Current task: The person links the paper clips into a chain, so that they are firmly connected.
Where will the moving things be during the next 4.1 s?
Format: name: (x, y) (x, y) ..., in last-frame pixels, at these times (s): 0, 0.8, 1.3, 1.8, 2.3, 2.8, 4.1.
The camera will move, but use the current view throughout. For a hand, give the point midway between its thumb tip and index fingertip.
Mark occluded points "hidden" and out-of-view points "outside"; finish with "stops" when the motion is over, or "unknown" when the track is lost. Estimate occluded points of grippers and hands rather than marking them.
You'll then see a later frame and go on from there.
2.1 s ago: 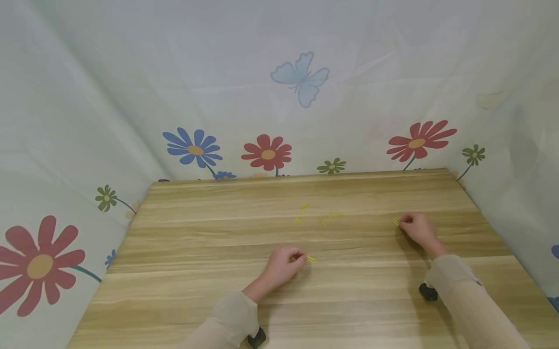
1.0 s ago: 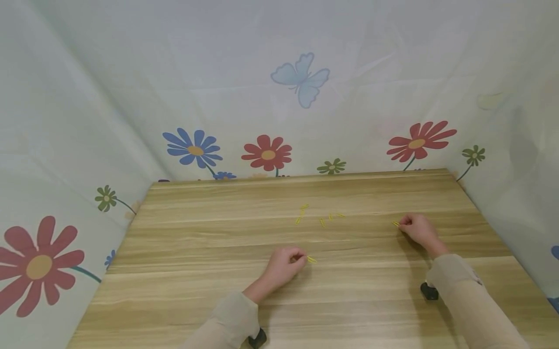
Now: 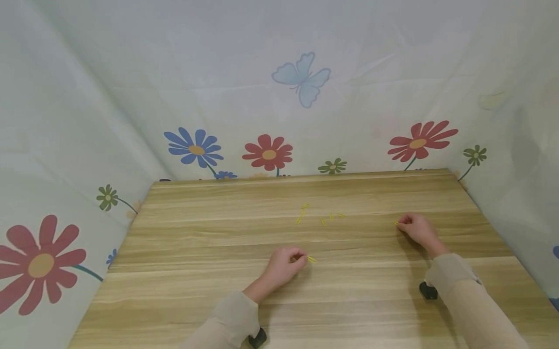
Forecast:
yellow paper clip: (311, 259) (312, 259) (312, 258) (313, 257) (314, 253) (316, 251) (316, 247)
yellow paper clip: (397, 225) (398, 224) (383, 220) (361, 221) (343, 231) (332, 236) (319, 244)
left hand: (301, 256) (302, 256) (301, 255) (302, 253) (305, 251) (306, 249) (307, 246)
right hand: (390, 223) (392, 223) (378, 219) (356, 221) (339, 230) (329, 236) (316, 243)

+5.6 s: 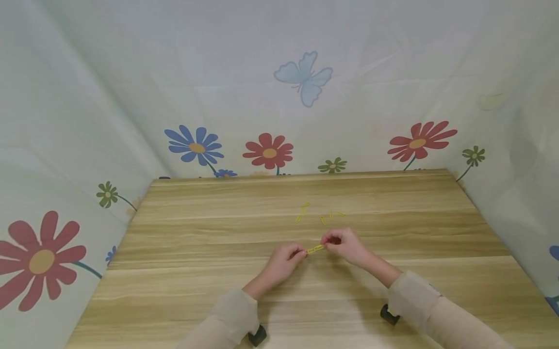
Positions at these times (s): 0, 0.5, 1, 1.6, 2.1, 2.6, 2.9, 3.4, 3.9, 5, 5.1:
yellow paper clip: (310, 251) (313, 252) (313, 250) hidden hidden hidden hidden (291, 268) stops
yellow paper clip: (319, 247) (318, 248) (319, 248) (318, 252) (314, 250) (312, 251) (309, 250) (304, 249) stops
right hand: (316, 243) (315, 244) (314, 244) (316, 248) (322, 231) (318, 222) stops

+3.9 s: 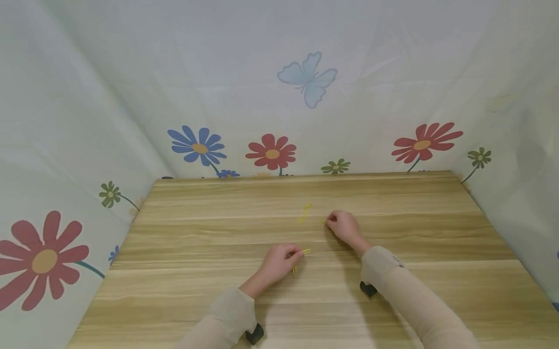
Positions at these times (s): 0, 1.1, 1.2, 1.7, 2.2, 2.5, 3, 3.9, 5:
yellow paper clip: (327, 223) (329, 224) (327, 226) (321, 231) (316, 240) (313, 244) stops
right hand: (320, 221) (323, 223) (323, 224) (317, 229) (312, 238) (309, 242) stops

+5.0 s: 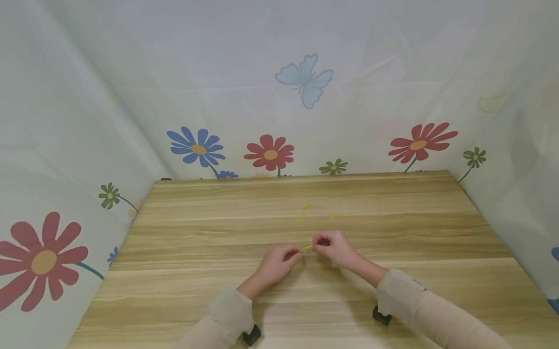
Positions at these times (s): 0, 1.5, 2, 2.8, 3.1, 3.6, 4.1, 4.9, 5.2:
yellow paper clip: (303, 251) hidden (298, 264) stops
right hand: (306, 246) (310, 246) (320, 228) (326, 211) (326, 211) (325, 214) (327, 215) stops

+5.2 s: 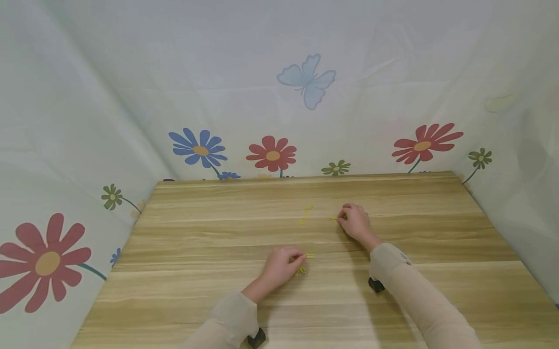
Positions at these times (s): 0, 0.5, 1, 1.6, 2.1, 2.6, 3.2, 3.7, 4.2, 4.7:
yellow paper clip: (310, 256) (310, 256) (309, 256) (309, 252) (310, 250) (312, 247) (310, 247) (306, 246) (306, 247) (306, 252)
yellow paper clip: (335, 219) (335, 220) (336, 221) (328, 230) (322, 237) (317, 244) (314, 245) (314, 245) (314, 245) (314, 249)
right hand: (332, 218) (332, 217) (333, 219) (325, 227) (319, 234) (315, 241) stops

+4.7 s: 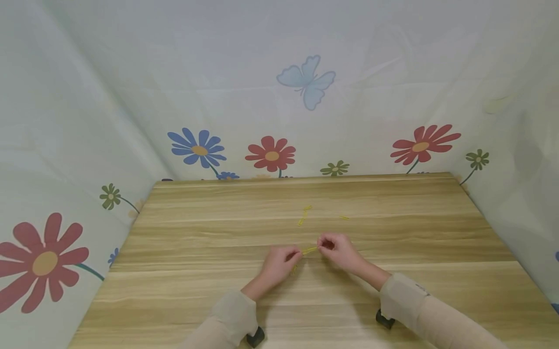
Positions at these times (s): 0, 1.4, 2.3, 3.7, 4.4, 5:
right hand: (312, 246) (312, 250) (334, 224) (340, 217) stops

